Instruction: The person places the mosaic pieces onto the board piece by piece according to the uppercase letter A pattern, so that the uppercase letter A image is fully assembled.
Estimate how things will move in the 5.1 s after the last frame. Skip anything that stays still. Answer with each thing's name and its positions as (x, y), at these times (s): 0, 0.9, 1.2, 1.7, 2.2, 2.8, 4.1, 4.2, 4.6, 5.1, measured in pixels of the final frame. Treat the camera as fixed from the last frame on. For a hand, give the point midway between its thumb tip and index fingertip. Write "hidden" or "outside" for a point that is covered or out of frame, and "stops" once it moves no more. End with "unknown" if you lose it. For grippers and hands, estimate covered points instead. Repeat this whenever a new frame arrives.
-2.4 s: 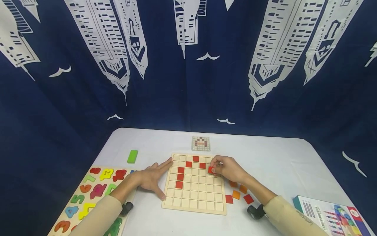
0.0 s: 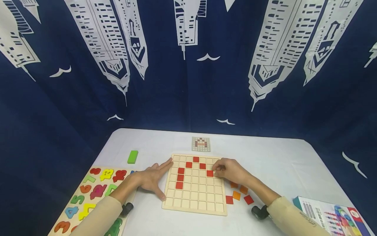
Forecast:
red square mosaic tile: (230, 200) (230, 200) (230, 200) (229, 200) (229, 199) (228, 197) (217, 190) (215, 187) (211, 181) (210, 180)
right hand: (218, 172) (233, 192) (232, 195) (232, 200) (232, 201) (231, 199) (221, 189) (219, 186) (215, 180) (214, 179)

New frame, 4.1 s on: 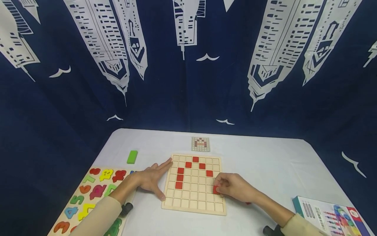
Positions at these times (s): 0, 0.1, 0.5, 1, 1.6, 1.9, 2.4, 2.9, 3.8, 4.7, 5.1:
red square mosaic tile: (216, 190) (214, 187) (210, 181) stops
right hand: (220, 189) (219, 186) (215, 180) (213, 179) (213, 178) (213, 178) (212, 178) (213, 179) (248, 195) (250, 201) (247, 199)

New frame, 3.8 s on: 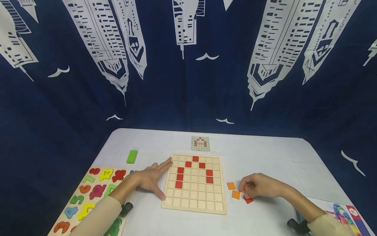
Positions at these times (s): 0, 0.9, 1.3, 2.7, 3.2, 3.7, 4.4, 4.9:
red square mosaic tile: (249, 199) (247, 197) (246, 195) (213, 187) (211, 188) stops
right hand: (248, 194) (250, 200) (247, 198) (218, 185) (216, 186) stops

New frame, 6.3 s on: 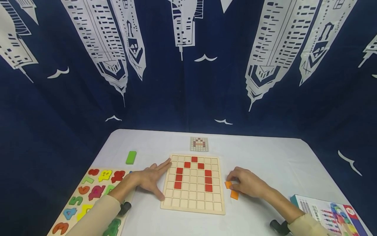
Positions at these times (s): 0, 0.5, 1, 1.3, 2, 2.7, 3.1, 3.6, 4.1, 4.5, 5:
orange square mosaic tile: (229, 185) (227, 184) (224, 182) (220, 180) (200, 177) (186, 178) stops
right hand: (233, 186) (231, 184) (228, 180) (223, 177) (203, 174) (190, 176) (189, 177) (190, 177) (190, 177) (207, 171) (239, 181)

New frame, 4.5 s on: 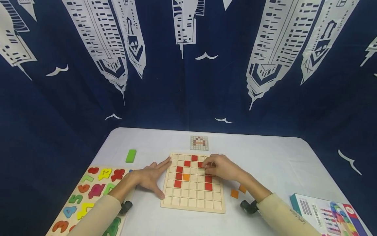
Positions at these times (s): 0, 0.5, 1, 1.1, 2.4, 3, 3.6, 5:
orange square mosaic tile: (243, 189) (243, 189) (242, 188) (242, 188) (237, 186) (216, 179) (195, 175) (193, 178)
right hand: (208, 170) (239, 180) (245, 187) (245, 188) (240, 186) (222, 177) (199, 174) (197, 176)

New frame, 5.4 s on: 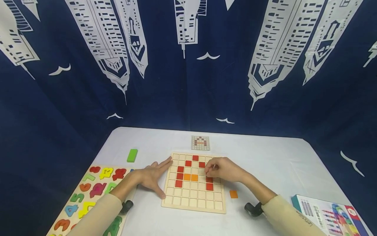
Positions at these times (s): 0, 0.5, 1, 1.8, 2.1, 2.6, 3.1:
orange square mosaic tile: (233, 194) (233, 194) (233, 194) (232, 192) (224, 191) (207, 181) (201, 178)
right hand: (211, 174) (236, 188) (237, 194) (236, 192) (228, 190) (210, 179) (205, 176)

